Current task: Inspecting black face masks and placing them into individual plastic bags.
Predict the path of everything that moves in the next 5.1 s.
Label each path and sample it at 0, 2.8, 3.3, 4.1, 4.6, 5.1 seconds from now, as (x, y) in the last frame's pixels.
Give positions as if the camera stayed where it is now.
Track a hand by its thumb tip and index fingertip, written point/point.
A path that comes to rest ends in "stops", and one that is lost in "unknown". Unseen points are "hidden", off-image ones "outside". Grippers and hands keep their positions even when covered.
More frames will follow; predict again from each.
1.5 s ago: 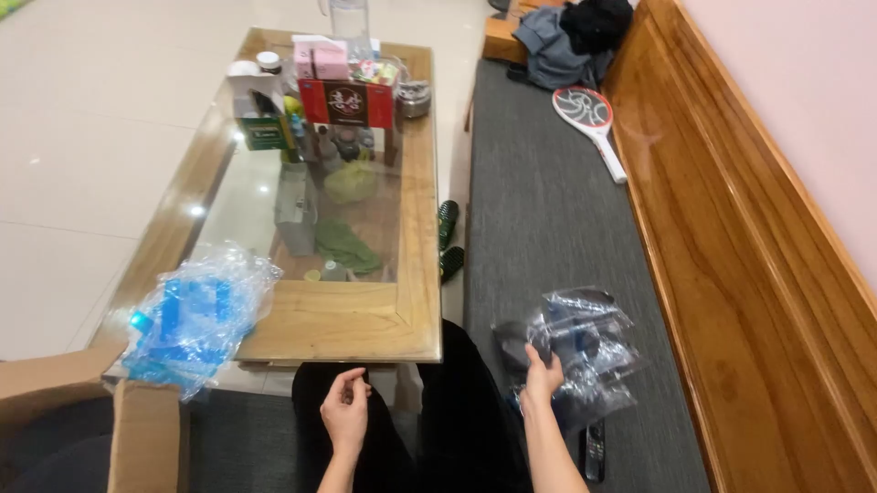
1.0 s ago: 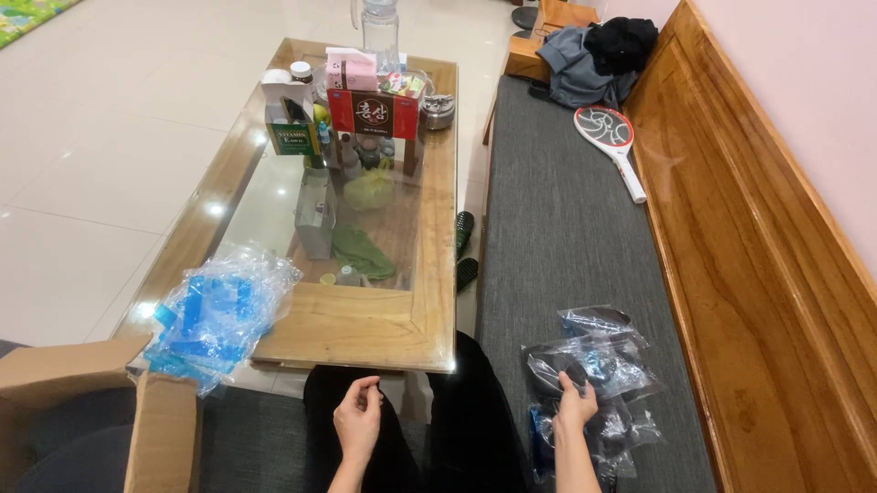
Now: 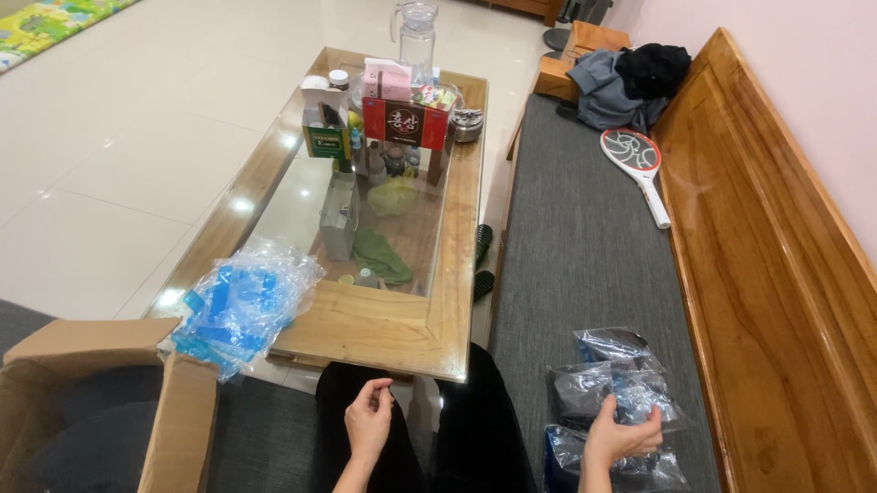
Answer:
stack of black face masks: hidden (251, 359) (410, 342) stops
left hand: (386, 392)/(391, 384) (254, 380)/(232, 350) (399, 358)/(402, 332) (405, 363)/(402, 323) (408, 365)/(404, 321) (405, 364)/(412, 325)
right hand: (610, 397)/(652, 405) (558, 460)/(558, 457) (436, 368)/(436, 311) (429, 364)/(426, 332) (428, 366)/(426, 326) (423, 369)/(423, 335)

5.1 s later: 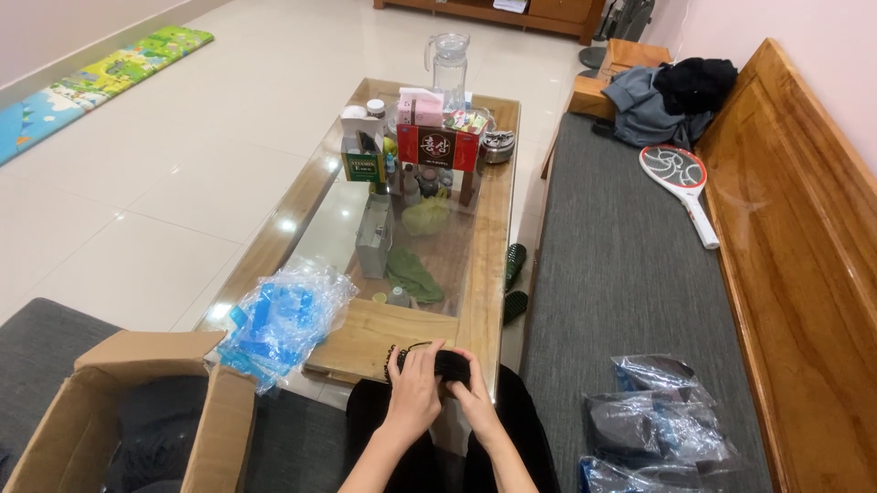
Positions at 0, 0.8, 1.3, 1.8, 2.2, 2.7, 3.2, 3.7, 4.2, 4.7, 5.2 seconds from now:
stack of black face masks: (440, 364) (442, 364) (440, 365) (440, 355) (421, 378) (415, 377) stops
left hand: (433, 380)/(441, 341) (438, 380)/(440, 337) (436, 383)/(444, 342) (445, 401)/(441, 390) (427, 391)/(433, 382) (426, 392)/(429, 386) (426, 392)/(429, 385) (428, 391)/(427, 380) (425, 391)/(427, 378) (429, 391)/(432, 381) (424, 389)/(430, 385)
right hand: (451, 386)/(451, 351) (454, 385)/(457, 347) (453, 382)/(452, 355) (456, 369)/(463, 352) (441, 381)/(446, 357) (437, 384)/(452, 353) (442, 384)/(448, 361) (447, 379)/(450, 358) (442, 384)/(448, 366) (442, 385)/(445, 372) (438, 391)/(445, 377)

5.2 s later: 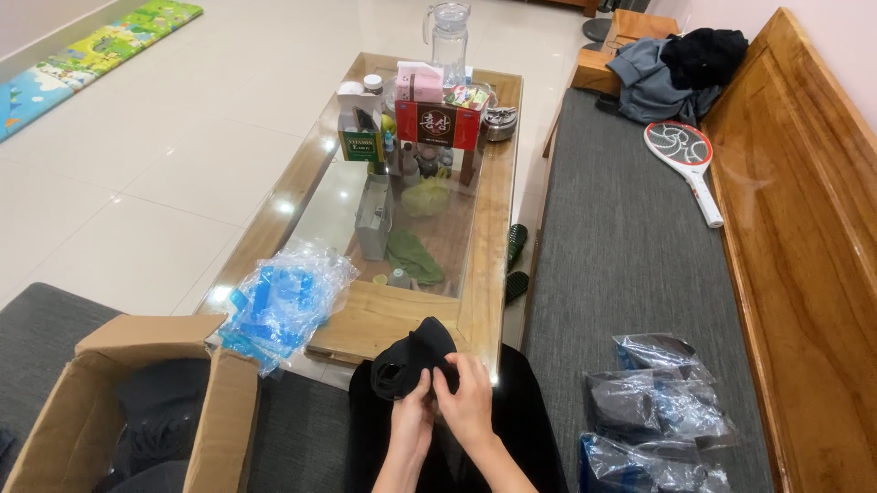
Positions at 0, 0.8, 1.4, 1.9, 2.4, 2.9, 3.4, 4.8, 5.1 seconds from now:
stack of black face masks: (414, 362) (376, 371) (393, 367) (407, 364) (413, 346) (412, 353) (407, 355) (377, 356) (386, 356)
black face mask: (429, 351) (457, 331) (458, 337) (459, 336) (465, 331) (465, 331) (465, 331) hidden hidden
black face mask: hidden hidden hidden hidden hidden hidden (419, 347) (456, 343) (456, 344)
left hand: (424, 373)/(431, 368) (383, 385)/(385, 374) (405, 383)/(409, 374) (417, 380)/(420, 370) (425, 362)/(428, 352) (426, 371)/(424, 359) (427, 371)/(425, 360) (388, 371)/(385, 362) (396, 371)/(394, 363)
right hand: (438, 374)/(446, 361) (473, 341)/(476, 341) (475, 347)/(490, 331) (475, 349)/(483, 339) (476, 348)/(482, 339) (454, 351)/(452, 338) (443, 361)/(447, 353) (478, 353)/(485, 348) (477, 354)/(487, 339)

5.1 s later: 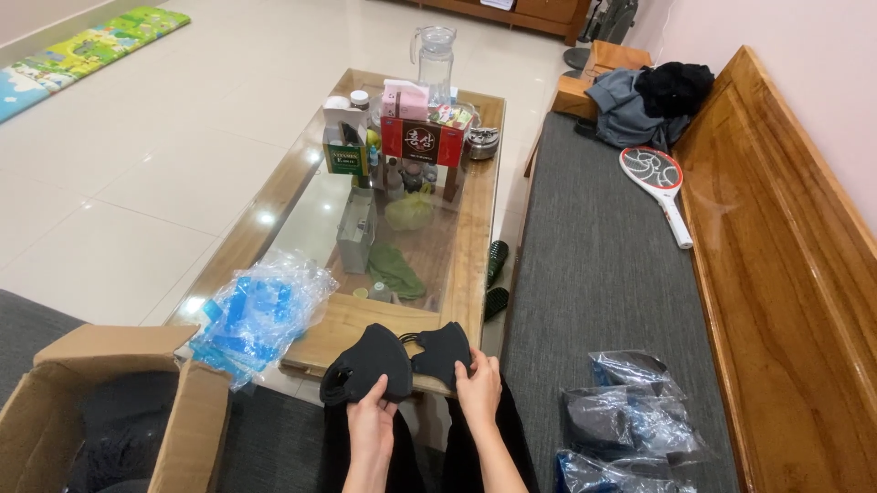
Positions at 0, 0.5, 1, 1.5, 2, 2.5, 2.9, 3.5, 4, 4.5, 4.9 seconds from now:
stack of black face masks: (370, 366) (380, 364) (388, 363) (410, 374) (410, 377) (381, 368) (352, 367) (361, 370) (371, 371) stops
black face mask: hidden hidden hidden hidden hidden (399, 353) (438, 330) (441, 346) (438, 349) (446, 344) (446, 344)
left hand: (380, 381)/(378, 373) (391, 381)/(390, 370) (392, 375)/(395, 363) (419, 386)/(416, 383) (421, 389)/(415, 389) (403, 383)/(400, 373) (361, 378)/(359, 370) (371, 381)/(365, 372) (381, 383)/(377, 376) (386, 384)/(382, 377) (389, 385)/(388, 377)
right hand: (460, 365)/(470, 350) (460, 366)/(470, 348) (462, 363)/(472, 347) (432, 352)/(445, 325) (431, 358)/(439, 354) (419, 375)/(421, 368) (458, 354)/(457, 354) (462, 364)/(469, 355) (460, 369)/(474, 350) (458, 370)/(466, 352) (458, 371)/(466, 354)

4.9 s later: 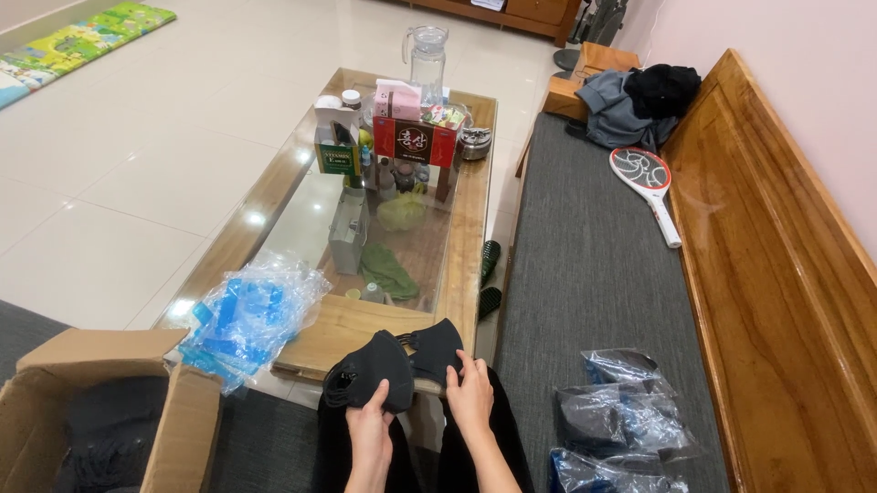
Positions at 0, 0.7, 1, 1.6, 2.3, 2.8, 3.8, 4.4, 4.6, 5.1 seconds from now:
stack of black face masks: (371, 373) (374, 373) (377, 371) (413, 381) (379, 374) (357, 371) (359, 370) (360, 371) stops
black face mask: hidden hidden hidden hidden (401, 360) (422, 335) (427, 353) (438, 344) stops
left hand: (382, 385)/(381, 377) (382, 382)/(382, 374) (384, 379)/(384, 373) (424, 399)/(421, 389) (394, 383)/(390, 377) (369, 384)/(365, 374) (368, 387)/(367, 374) (369, 388)/(365, 377) (370, 387)/(368, 378) (374, 382)/(375, 373)
right hand: (451, 370)/(460, 354) (451, 370)/(459, 354) (454, 368)/(463, 351) (436, 361)/(439, 342) (410, 384)/(416, 375) (435, 359)/(436, 354) (446, 372)/(455, 354) stops

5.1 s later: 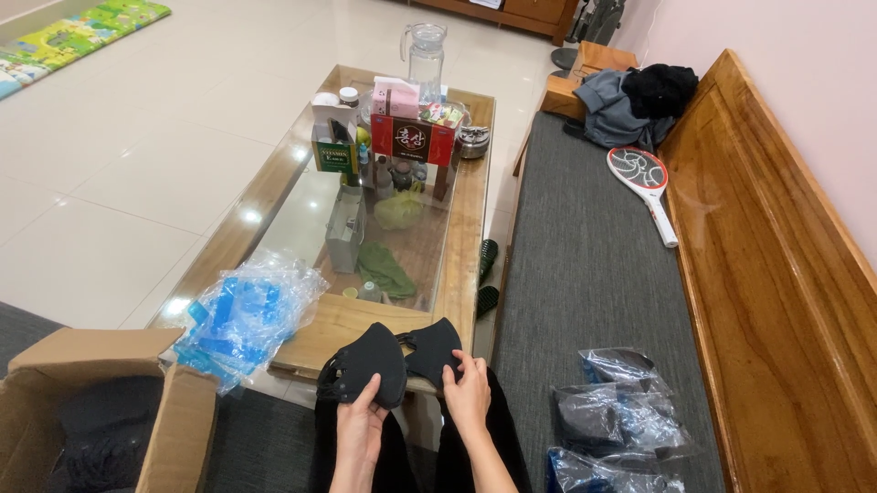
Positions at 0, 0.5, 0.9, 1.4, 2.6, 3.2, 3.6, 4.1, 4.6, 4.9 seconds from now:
stack of black face masks: (366, 367) (389, 367) (387, 365) (382, 368) (354, 366) (374, 368) (377, 368) (383, 367) (390, 366) (409, 373)
black face mask: hidden hidden hidden (407, 354) (436, 347) (436, 347) (444, 340) stops
left hand: (373, 380)/(373, 371) (399, 383)/(397, 371) (402, 382)/(399, 378) (405, 382)/(400, 372) (364, 379)/(357, 370) (385, 382)/(379, 372) (389, 383)/(387, 374) (391, 381)/(390, 371) (400, 382)/(398, 374) (420, 393)/(417, 381)
right hand: (448, 370)/(455, 354) (432, 361)/(428, 350) (416, 371)/(428, 345) (417, 369)/(422, 362) (447, 361)/(455, 357) (445, 364)/(455, 348) (446, 363)/(453, 353) (447, 366)/(452, 353) (449, 358)/(448, 349) (437, 354)/(442, 336)

